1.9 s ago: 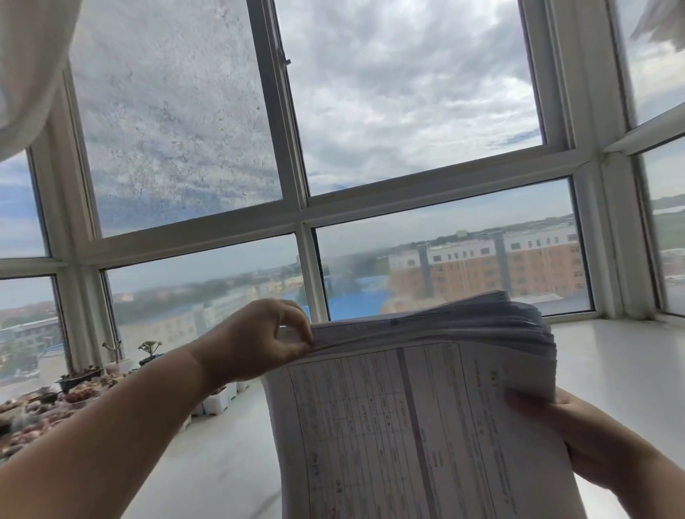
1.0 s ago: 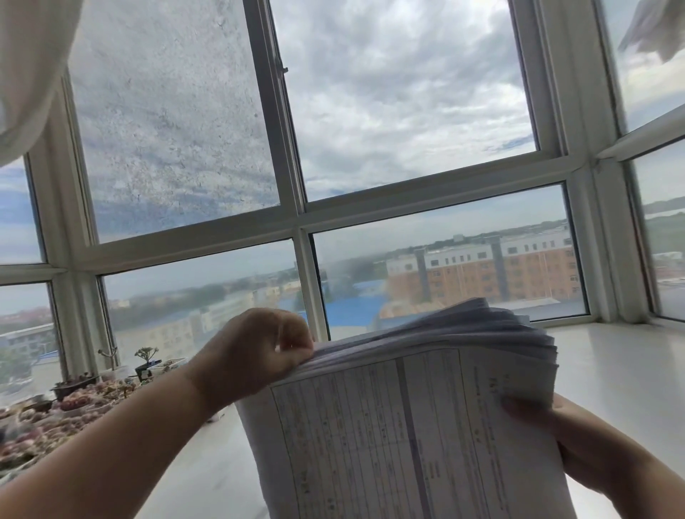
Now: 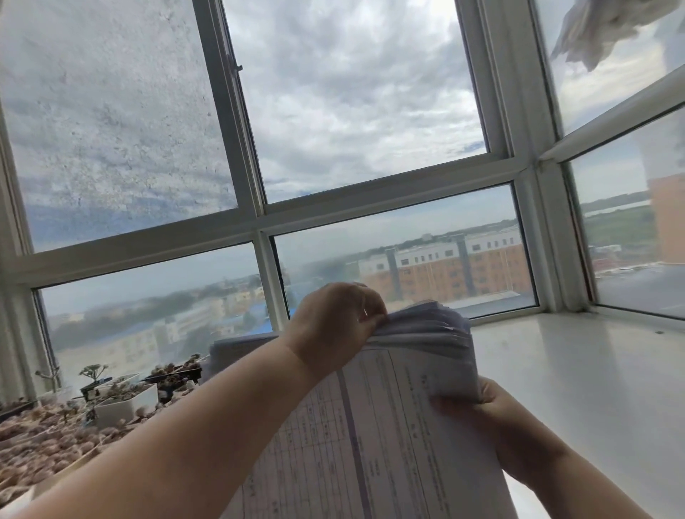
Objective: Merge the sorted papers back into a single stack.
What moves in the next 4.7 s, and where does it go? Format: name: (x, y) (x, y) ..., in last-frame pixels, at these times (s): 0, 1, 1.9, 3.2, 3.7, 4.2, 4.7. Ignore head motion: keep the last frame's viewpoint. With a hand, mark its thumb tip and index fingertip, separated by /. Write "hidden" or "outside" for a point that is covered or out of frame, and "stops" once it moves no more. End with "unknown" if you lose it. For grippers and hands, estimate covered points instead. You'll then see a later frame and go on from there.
stack of printed paper forms: (369, 423) (364, 422) (354, 403) (363, 422) (351, 396) (349, 394) (345, 391)
left hand: (384, 313)/(387, 320) (346, 386)/(325, 297) (291, 429)/(287, 435) (204, 412)/(243, 406) (265, 407)/(252, 399) (257, 404)/(255, 400) (253, 403)/(253, 383)
right hand: (435, 414)/(418, 405) (443, 414)/(422, 408) (431, 388)/(425, 371) (433, 388)/(426, 387) (435, 387)/(419, 369) (430, 378)/(418, 371) (431, 376)/(417, 363)

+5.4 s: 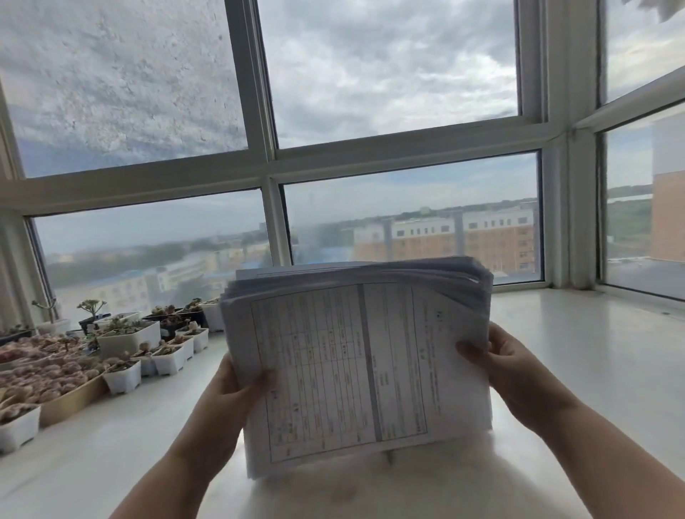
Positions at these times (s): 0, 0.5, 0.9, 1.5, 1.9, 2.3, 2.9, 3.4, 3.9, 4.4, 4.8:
stack of printed paper forms: (362, 364) (369, 368) (364, 377) (371, 377) (377, 346) (372, 376) (380, 367) (374, 373) (370, 350) (370, 374) (373, 378)
left hand: (284, 377)/(270, 344) (288, 370)/(274, 357) (278, 390)/(268, 352) (287, 385)/(278, 370) (282, 384)/(279, 376) (271, 401)/(273, 364) (298, 424)/(291, 415) (291, 431)/(285, 391) (299, 385)/(283, 390) (252, 363)/(269, 356) (261, 385)/(270, 352)
right hand: (454, 347)/(445, 328) (462, 337)/(447, 325) (451, 350)/(431, 347) (468, 342)/(438, 338) (444, 339)/(436, 342) (460, 364)/(441, 351) (462, 361)/(442, 352) (455, 378)/(437, 364) (463, 347)/(444, 343) (465, 361)/(432, 337) (466, 376)/(437, 347)

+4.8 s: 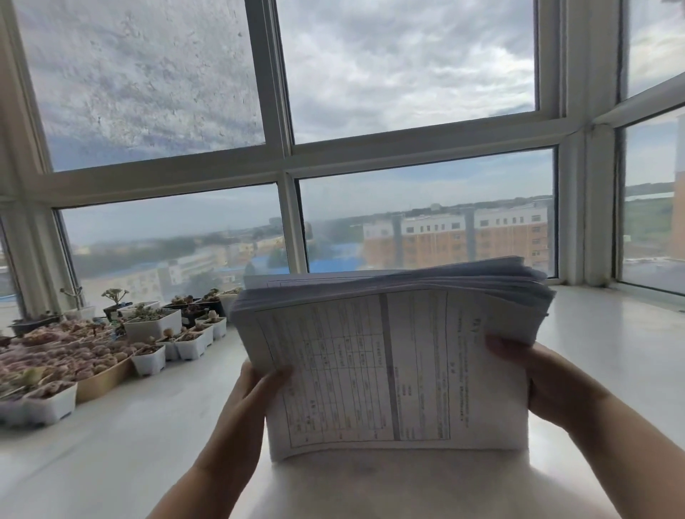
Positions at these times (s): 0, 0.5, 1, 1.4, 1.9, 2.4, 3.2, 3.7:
stack of printed paper forms: (392, 362) (401, 360) (394, 336) (394, 354) (395, 358) stops
left hand: (287, 365)/(293, 336) (289, 361)/(297, 331) (293, 329)/(291, 324) (294, 340)/(281, 315) (297, 275)/(300, 272) (290, 284)/(291, 282) (355, 298)/(343, 240) (337, 322)/(322, 250)
right hand: (482, 360)/(453, 335) (482, 354)/(457, 331) (476, 335)/(457, 320) (463, 350)/(450, 339) (462, 368)/(449, 339) (466, 359)/(451, 336) (471, 354)/(448, 338) (476, 356)/(450, 335)

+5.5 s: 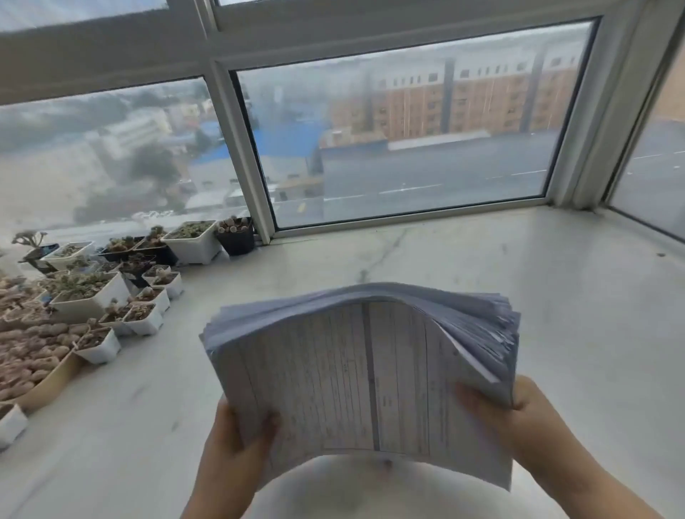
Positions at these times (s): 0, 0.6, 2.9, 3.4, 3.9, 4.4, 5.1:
stack of printed paper forms: (366, 375) (448, 425) (422, 266) (420, 260) (424, 266) (419, 299) (427, 388)
left hand: (294, 418)/(268, 388) (403, 463)/(388, 447) (288, 215)/(326, 227) (329, 195)/(326, 195) (376, 263)/(343, 229) (365, 296)/(352, 289) (435, 399)/(424, 378)
right hand: (448, 384)/(458, 394) (506, 472)/(496, 462) (460, 304)/(453, 275) (461, 306)/(446, 277) (459, 291)/(451, 267) (457, 291)/(451, 279) (514, 451)/(508, 444)

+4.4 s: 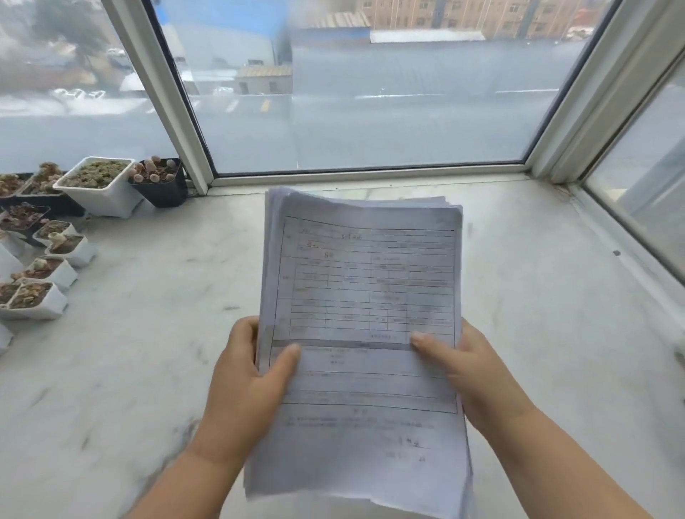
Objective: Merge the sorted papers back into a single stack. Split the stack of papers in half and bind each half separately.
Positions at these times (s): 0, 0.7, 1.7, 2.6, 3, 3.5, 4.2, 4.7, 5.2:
stack of printed paper forms: (362, 348) (364, 407) (371, 406) (368, 407) (365, 400) (390, 395) (629, 327) (667, 366) (631, 339)
left hand: (297, 348)/(283, 329) (367, 438)/(359, 416) (387, 473)/(399, 427) (401, 489)/(404, 436) (404, 491)/(383, 419) (338, 423)/(284, 369) (596, 367)/(563, 351) (617, 374)/(594, 339) (565, 370)/(577, 357)
right hand: (405, 339)/(402, 314) (435, 481)/(431, 470) (457, 513)/(426, 479) (451, 508)/(428, 482) (445, 431)/(438, 439) (452, 434)/(436, 404) (677, 389)/(677, 360) outside (658, 379)/(674, 366)

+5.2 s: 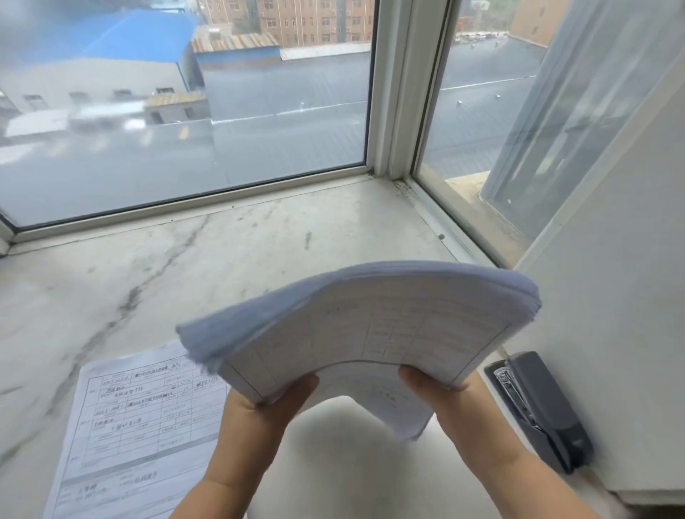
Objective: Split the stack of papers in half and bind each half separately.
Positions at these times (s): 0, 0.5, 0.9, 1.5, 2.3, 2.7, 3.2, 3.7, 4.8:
stack of printed paper forms: (366, 337) (355, 344) (352, 338) (336, 349) (351, 358) (329, 358) (357, 353) (381, 349) (359, 466)
left hand: (316, 383)/(310, 371) (308, 395)/(311, 375) (309, 398)/(295, 383) (298, 385)/(293, 360) (201, 307)/(207, 285) (168, 284)/(191, 255) unknown
right hand: (395, 371)/(396, 357) (397, 386)/(386, 350) (389, 397)/(388, 368) (378, 388)/(372, 359) (388, 389)/(386, 357) (377, 393)/(377, 347) unknown

